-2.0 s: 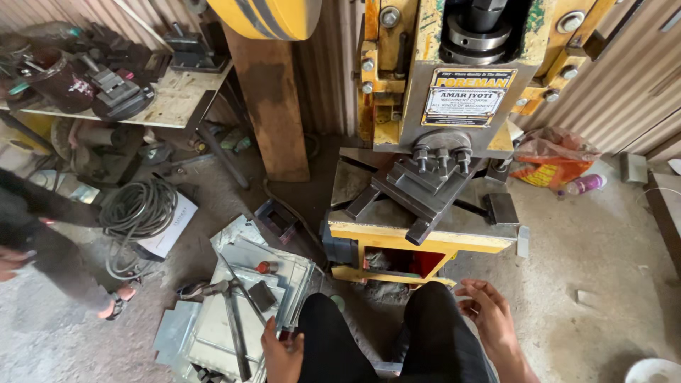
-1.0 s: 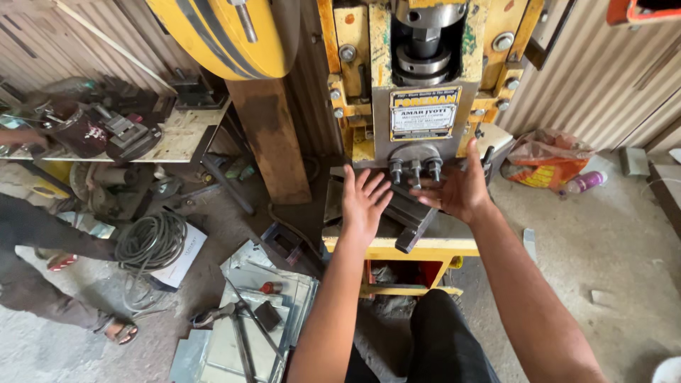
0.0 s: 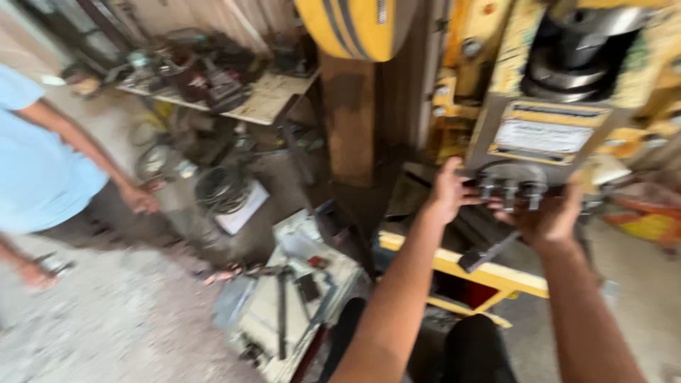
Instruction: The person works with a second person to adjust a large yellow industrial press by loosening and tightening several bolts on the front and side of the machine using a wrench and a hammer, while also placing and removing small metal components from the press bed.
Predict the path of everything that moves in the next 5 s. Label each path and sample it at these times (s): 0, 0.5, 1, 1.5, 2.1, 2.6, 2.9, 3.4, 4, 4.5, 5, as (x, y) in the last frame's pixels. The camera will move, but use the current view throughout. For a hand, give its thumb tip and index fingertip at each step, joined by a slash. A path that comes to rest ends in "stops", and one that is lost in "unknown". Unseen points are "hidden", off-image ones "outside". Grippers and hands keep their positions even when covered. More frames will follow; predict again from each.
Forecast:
left hand: (450, 162)/(474, 173) (442, 173)/(468, 177) (439, 172)/(452, 170) (446, 172)/(467, 171) (451, 171)/(473, 173) (449, 174)/(461, 181) (447, 173)/(459, 180) (442, 177)/(457, 182) (439, 176)/(454, 179) (441, 175)/(456, 177) (432, 166)/(473, 164)
right hand: (577, 173)/(522, 165) (561, 190)/(521, 177) (549, 184)/(509, 183) (562, 185)/(521, 180) (564, 185)/(523, 178) (559, 185)/(518, 181) stops

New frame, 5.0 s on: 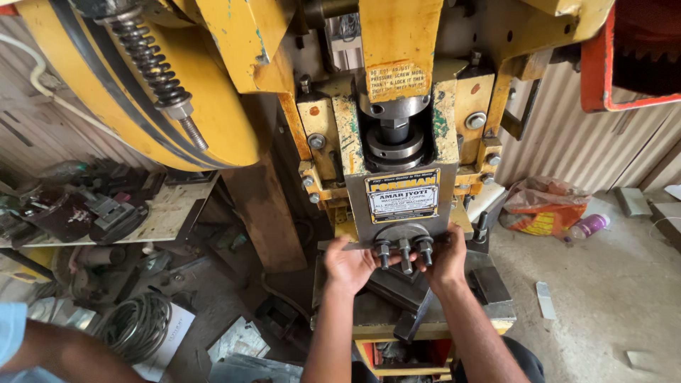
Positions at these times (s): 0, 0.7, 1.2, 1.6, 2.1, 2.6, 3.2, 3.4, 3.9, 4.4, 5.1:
left hand: (336, 235)/(374, 221) (337, 231)/(370, 212) (336, 229)/(365, 213) (337, 229)/(367, 213) (339, 231)/(370, 220) (322, 247)/(319, 246) (399, 276)/(379, 255) (400, 273)/(381, 252) (415, 269)/(400, 262) (440, 272)/(420, 251) (444, 288)/(433, 261)
right hand: (451, 221)/(420, 227) (447, 223)/(417, 227) (449, 214)/(394, 241) (453, 214)/(412, 224) (458, 215)/(413, 225) (458, 217)/(412, 225) (456, 222)/(415, 237) (457, 220)/(415, 232) (457, 220)/(415, 227) (454, 217)/(414, 226) (456, 228)/(424, 229)

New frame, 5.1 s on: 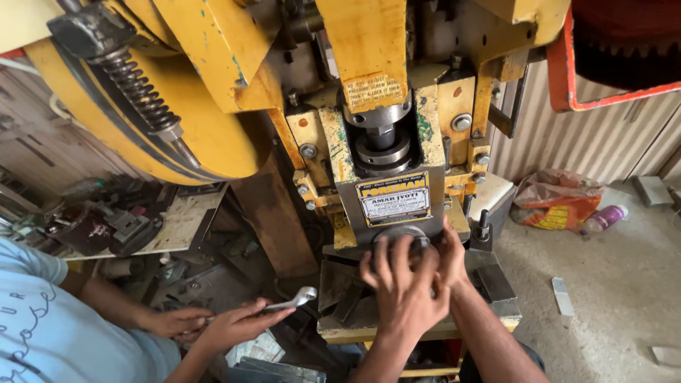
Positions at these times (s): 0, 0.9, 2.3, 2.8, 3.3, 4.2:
left hand: (439, 282)/(427, 255) (387, 253)/(375, 244) (439, 260)/(432, 258) (331, 306)/(340, 287) (327, 232)/(354, 225) (349, 195)/(324, 210)
right hand: (451, 223)/(421, 225) (448, 215)/(412, 230) (452, 223)/(430, 226) (451, 214)/(408, 223) stops

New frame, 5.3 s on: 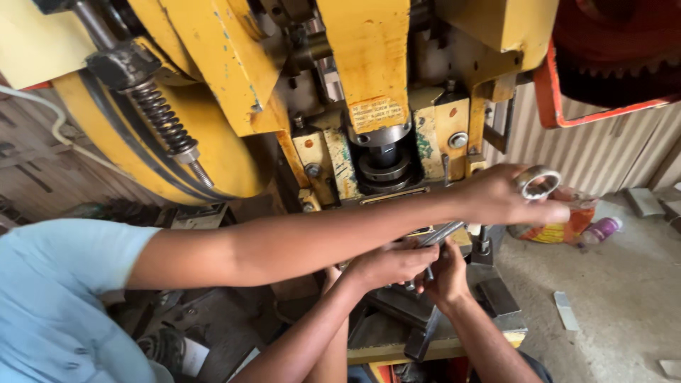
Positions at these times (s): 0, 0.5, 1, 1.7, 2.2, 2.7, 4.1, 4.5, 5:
left hand: (419, 249)/(425, 241) (425, 274)/(424, 267) (374, 260)/(368, 265) (399, 262)/(380, 268) (437, 219)/(407, 229) (477, 231)/(453, 226) (471, 256)/(459, 254) (497, 263)/(470, 250) (381, 269)/(376, 276)
right hand: (452, 233)/(418, 237) (450, 239)/(424, 243) (452, 233)/(411, 248) (454, 231)/(420, 248) (453, 233)/(412, 251) (457, 239)/(417, 247) (456, 238)/(423, 249) (467, 240)/(430, 244) (472, 235)/(414, 244)

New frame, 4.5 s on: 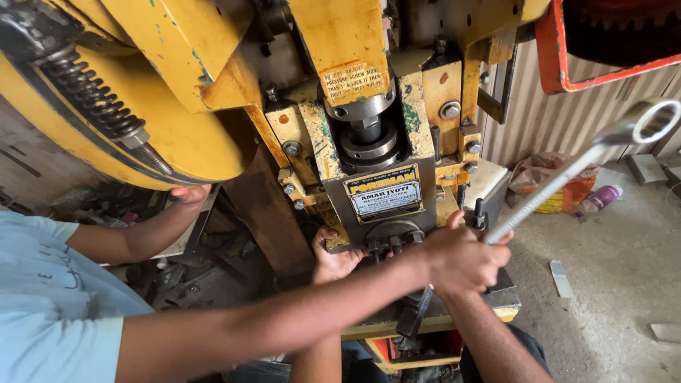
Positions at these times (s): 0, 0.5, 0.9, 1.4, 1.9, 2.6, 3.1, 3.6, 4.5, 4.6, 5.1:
left hand: (493, 244)/(464, 230) (370, 250)/(365, 257) (332, 236)/(336, 252) (341, 214)/(327, 233) (334, 224)/(356, 214) (332, 215)/(356, 218) (362, 241)/(348, 237) (402, 244)/(385, 256) (393, 230)/(378, 243) (391, 226)/(375, 242) (398, 162)/(373, 181)
right hand: (462, 219)/(423, 222) (467, 214)/(406, 223) (468, 215)/(403, 225) (467, 211)/(402, 223) (466, 211)/(401, 223) (467, 211)/(402, 219) (470, 207)/(402, 222) (467, 217)/(412, 221) (469, 217)/(416, 222) (469, 216)/(409, 224) (474, 207)/(405, 218)

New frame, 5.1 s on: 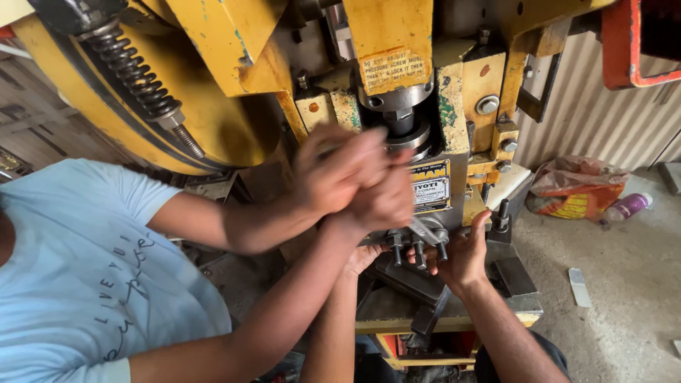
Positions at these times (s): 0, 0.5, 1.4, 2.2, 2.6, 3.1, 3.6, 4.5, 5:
long silver ring wrench: (385, 197) (385, 197) (385, 197) outside (374, 329) (368, 282) (401, 293) (365, 262) (353, 223)
left hand: (416, 166)/(390, 185) (450, 168)/(453, 174) outside outside (263, 313)/(312, 320) (244, 302)/(276, 285) (336, 340)/(338, 320) (269, 273)/(274, 273) (302, 231)/(308, 213)
right hand: (494, 212)/(421, 222) (494, 216)/(431, 217) (540, 305)/(493, 306) outside/(409, 382) (459, 348)/(446, 352) (446, 279)/(453, 260) (447, 261)/(443, 267) (435, 258)/(432, 269) (398, 220)/(389, 210)

